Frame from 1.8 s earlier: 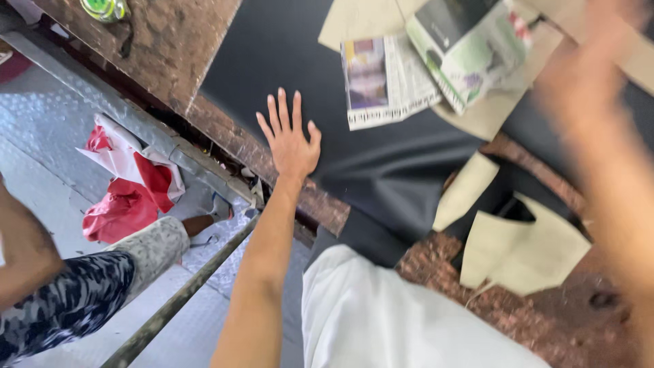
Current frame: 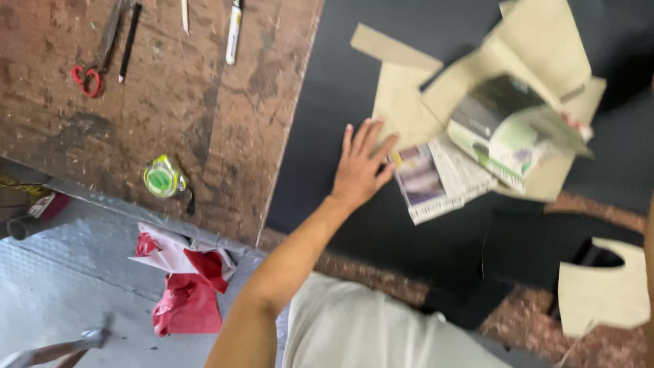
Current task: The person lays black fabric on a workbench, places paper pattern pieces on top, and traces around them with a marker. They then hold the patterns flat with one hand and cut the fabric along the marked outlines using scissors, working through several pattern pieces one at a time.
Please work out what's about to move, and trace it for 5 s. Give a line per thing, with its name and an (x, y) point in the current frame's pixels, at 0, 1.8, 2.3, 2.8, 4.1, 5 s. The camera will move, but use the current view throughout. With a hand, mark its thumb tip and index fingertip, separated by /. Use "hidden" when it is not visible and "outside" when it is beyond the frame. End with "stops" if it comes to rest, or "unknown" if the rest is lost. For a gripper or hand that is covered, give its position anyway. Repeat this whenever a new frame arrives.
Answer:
large black fabric sheet: (358, 133) (393, 176) stops
curved beige pattern piece: (526, 245) hidden (512, 232) (595, 362) (401, 246) (484, 276)
left hand: (393, 165)/(397, 134) (398, 246)/(390, 219) (434, 262)/(429, 238) (518, 320)/(500, 285) (338, 249)/(337, 228) (478, 264)/(500, 245)

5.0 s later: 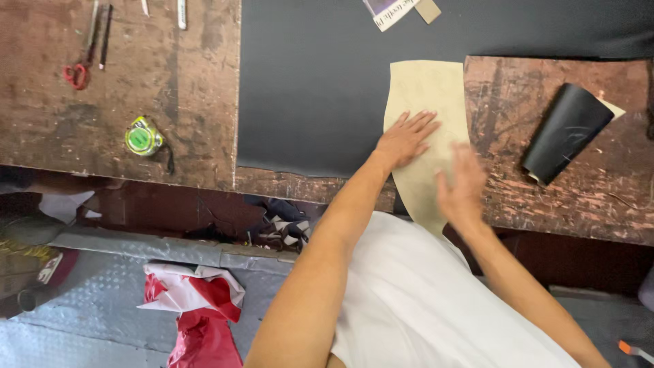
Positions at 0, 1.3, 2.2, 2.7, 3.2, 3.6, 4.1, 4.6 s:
curved beige pattern piece: (429, 138) (327, 135) (320, 133) (321, 133) (317, 128) (323, 129) stops
wider beige pattern piece with black reverse: (570, 131) (570, 131) (570, 131) (570, 131) (459, 84) (372, 9) (377, 45) (350, 39)
pile of newspaper and card patterns: (399, 12) (399, 12) (399, 12) (399, 12) (399, 12) (399, 12) (399, 12) outside
left hand: (430, 145)/(442, 120) (302, 165)/(291, 138) (272, 165)/(258, 148) (282, 170)/(275, 151) (330, 139)/(315, 120) (328, 35)/(362, 35) (293, 19)/outside (301, 56)/(303, 50)
right hand: (440, 173)/(456, 144) (375, 191)/(376, 165) (376, 186)/(379, 160) (496, 151)/(526, 129) (510, 92)/(508, 91) (452, 4)/outside (436, 21)/(416, 28) outside

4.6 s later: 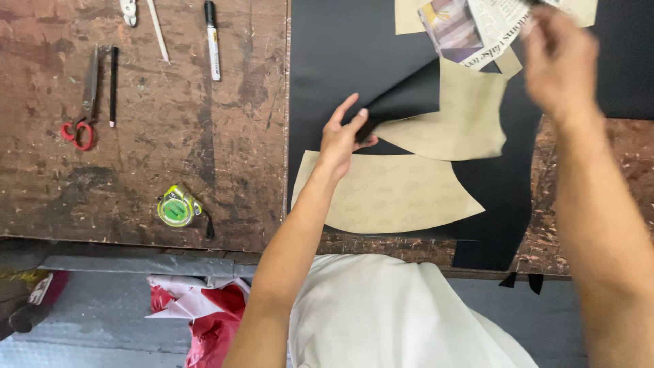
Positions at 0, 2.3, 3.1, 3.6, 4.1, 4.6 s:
wider beige pattern piece with black reverse: (439, 112) (414, 114) (410, 110) (397, 121) (418, 99) (418, 99)
left hand: (362, 110)/(357, 95) (301, 128)/(315, 126) (305, 125)/(315, 121) (281, 155)/(275, 143) (305, 211)/(287, 198) (308, 209)/(287, 198)

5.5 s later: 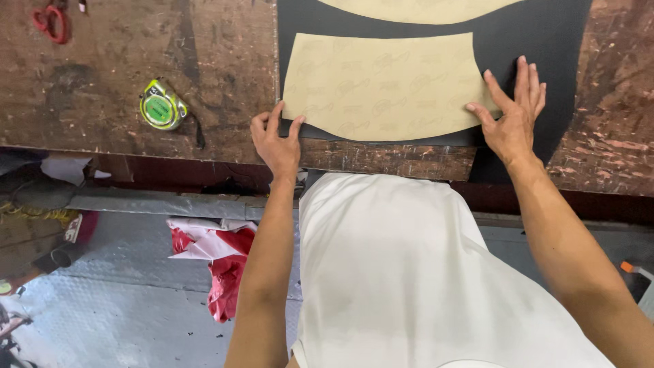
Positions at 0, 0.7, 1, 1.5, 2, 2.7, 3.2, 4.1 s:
large black fabric sheet: (521, 36) (521, 36) (521, 36) (521, 36) outside outside (521, 44) (521, 44)
curved beige pattern piece: (382, 86) (364, 96) (382, 87) stops
dark metal bearing ring: hidden hidden hidden hidden outside outside outside (639, 108)
left hand: (304, 119)/(283, 104) (288, 124)/(268, 108) (342, 122)/(331, 105) outside outside outside outside (618, 133)/(644, 81)
right hand: (473, 107)/(490, 76) outside outside outside outside outside outside outside

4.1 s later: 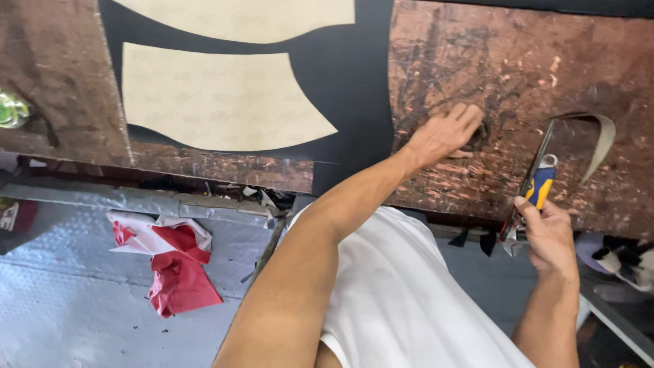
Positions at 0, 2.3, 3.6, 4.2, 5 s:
blue and yellow adjustable wrench: (535, 196) (445, 119) (443, 109) (225, 121) (226, 118)
scissors with red and black handles: (523, 194) (262, 110) (263, 88) (257, 192) (301, 199)
dark metal bearing ring: (475, 133) (170, 98) stops
left hand: (465, 156)/(478, 108) (240, 9)/outside (273, 88)/(218, 73) (255, 191)/(211, 175) (276, 146)/(283, 132)
right hand: (519, 199)/(516, 202) (441, 174)/(462, 158) (448, 122)/(459, 113) (282, 131)/(275, 119) (270, 229)/(281, 219)

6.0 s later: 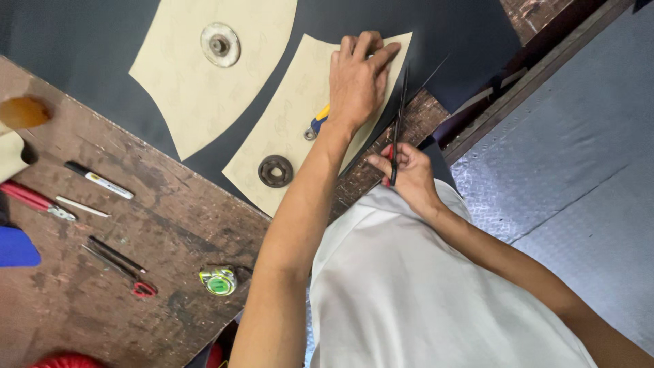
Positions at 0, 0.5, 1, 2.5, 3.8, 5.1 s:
scissors with red and black handles: (396, 138) (397, 120) (399, 112) (487, 6) (450, 14) (427, 38)
left hand: (385, 68)/(397, 46) (385, 63)/(399, 42) (385, 65)/(397, 42) (370, 62)/(330, 53) (337, 50)/(308, 42) (322, 60)/(305, 36)
right hand: (372, 161)/(382, 158) (369, 142)/(379, 141) (373, 135)/(383, 136) (528, 28)/(517, 15) (482, 45)/(478, 26) (426, 76)/(429, 57)

